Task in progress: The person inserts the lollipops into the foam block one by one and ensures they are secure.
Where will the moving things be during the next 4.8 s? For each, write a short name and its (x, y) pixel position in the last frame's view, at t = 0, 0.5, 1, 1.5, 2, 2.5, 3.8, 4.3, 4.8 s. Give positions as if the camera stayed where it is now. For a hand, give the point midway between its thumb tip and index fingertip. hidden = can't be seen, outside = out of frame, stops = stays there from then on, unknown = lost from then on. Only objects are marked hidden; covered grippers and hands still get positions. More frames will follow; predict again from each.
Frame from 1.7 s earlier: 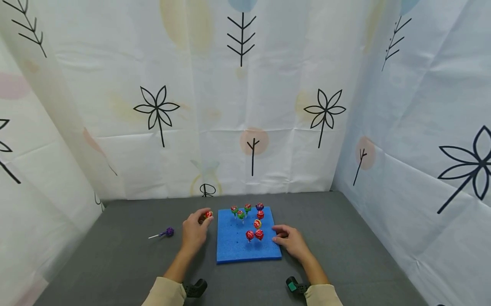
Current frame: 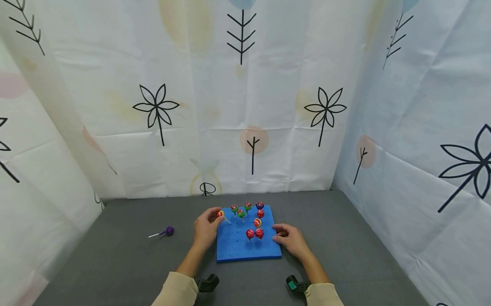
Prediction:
left hand: (220, 213) (225, 214) (228, 215) (229, 214) (226, 216) (213, 221) (197, 232) (191, 234) (185, 235)

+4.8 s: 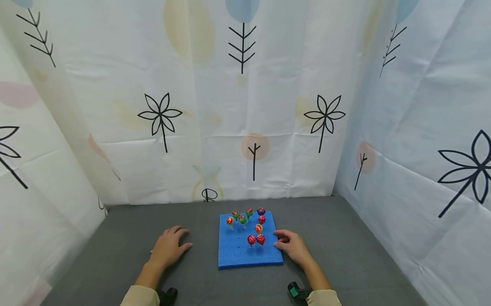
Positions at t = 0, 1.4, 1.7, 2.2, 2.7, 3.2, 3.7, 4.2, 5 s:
purple lollipop: hidden (184, 236) (189, 234) (193, 233) (197, 230) (201, 228) (210, 227) (218, 228) (229, 225)
left hand: (187, 240) (187, 238) (190, 235) (194, 234) (196, 232) (200, 230) (210, 229) (218, 230) (230, 229)

